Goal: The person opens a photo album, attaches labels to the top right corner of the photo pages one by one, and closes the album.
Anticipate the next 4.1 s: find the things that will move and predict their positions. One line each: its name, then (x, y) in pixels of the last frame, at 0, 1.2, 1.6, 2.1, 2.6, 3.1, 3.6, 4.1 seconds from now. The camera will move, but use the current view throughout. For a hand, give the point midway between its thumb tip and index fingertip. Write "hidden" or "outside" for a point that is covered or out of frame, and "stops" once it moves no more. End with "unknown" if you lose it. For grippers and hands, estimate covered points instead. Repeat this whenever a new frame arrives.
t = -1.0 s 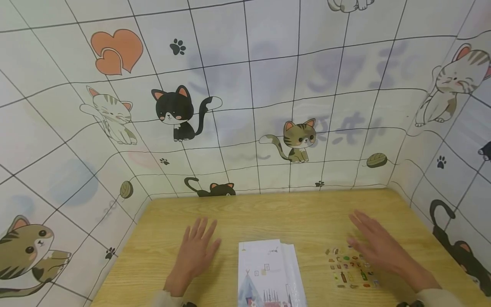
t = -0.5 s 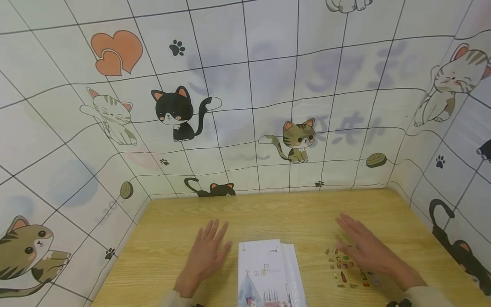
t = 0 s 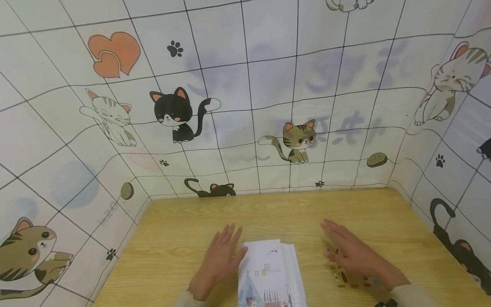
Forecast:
left hand: (246, 238) (269, 251) (272, 253) unknown
right hand: (327, 239) (304, 253) (296, 260) (291, 267) (290, 266) unknown

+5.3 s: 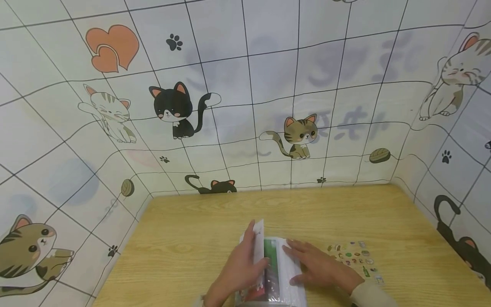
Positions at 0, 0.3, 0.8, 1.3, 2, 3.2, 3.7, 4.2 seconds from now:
white photo album: (270, 271) (269, 271) (268, 271) (265, 271) (259, 270) (249, 270) stops
left hand: (264, 238) (259, 237) (244, 234) (230, 233) (219, 232) (199, 237) (196, 242) (195, 246)

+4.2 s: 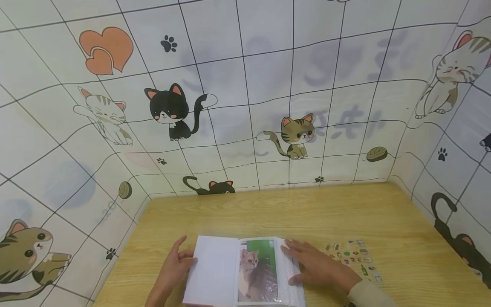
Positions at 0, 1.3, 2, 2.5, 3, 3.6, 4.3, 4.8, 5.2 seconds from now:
left hand: (193, 248) (193, 250) (208, 249) (229, 250) (262, 255) (300, 272) (337, 289) (349, 301) (353, 306)

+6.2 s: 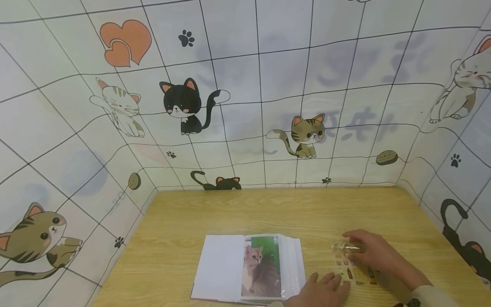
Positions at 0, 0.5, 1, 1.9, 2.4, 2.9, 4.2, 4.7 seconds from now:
clear sticker sheet: (357, 266) (359, 266) (359, 265) (348, 264) (344, 269) hidden (341, 280) (342, 282)
left hand: (356, 304) outside (352, 292) (329, 250) (328, 248) unknown
right hand: (348, 246) (350, 241) (350, 239) (342, 241) (340, 244) (339, 243) (332, 253) (332, 253)

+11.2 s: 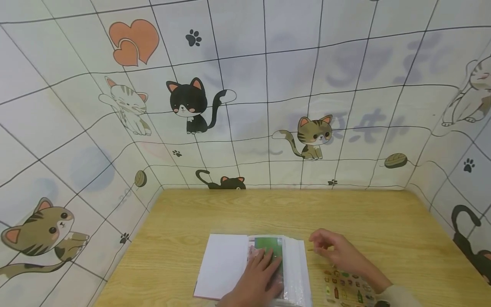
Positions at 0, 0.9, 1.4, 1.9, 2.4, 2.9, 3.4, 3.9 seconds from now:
small sticker label: (311, 249) (282, 244) (278, 242) stops
right hand: (315, 246) (288, 242) (282, 239) stops

